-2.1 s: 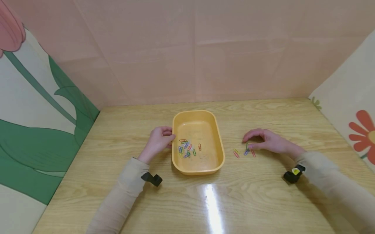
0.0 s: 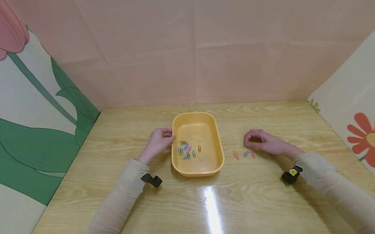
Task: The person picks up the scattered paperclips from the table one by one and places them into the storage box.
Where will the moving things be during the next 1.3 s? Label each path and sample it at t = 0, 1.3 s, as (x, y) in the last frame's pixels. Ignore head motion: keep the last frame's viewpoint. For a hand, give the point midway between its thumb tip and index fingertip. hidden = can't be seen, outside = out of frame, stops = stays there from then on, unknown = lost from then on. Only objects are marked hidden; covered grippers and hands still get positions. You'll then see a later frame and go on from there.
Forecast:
green paperclip: (246, 144) (199, 130)
right hand: (253, 144) (208, 128)

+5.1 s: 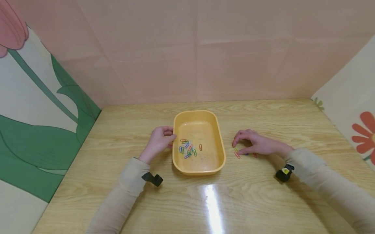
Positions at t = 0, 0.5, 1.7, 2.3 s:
yellow paperclip: (237, 150) (236, 149) (233, 135) (205, 122)
right hand: (244, 150) (244, 150) (241, 134) (215, 116)

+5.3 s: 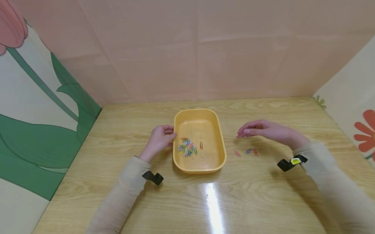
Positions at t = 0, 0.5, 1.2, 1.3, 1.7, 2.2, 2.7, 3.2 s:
red paperclip: (237, 154) (237, 154) (237, 154) (237, 154) (237, 155) (237, 156) (237, 155) (235, 139)

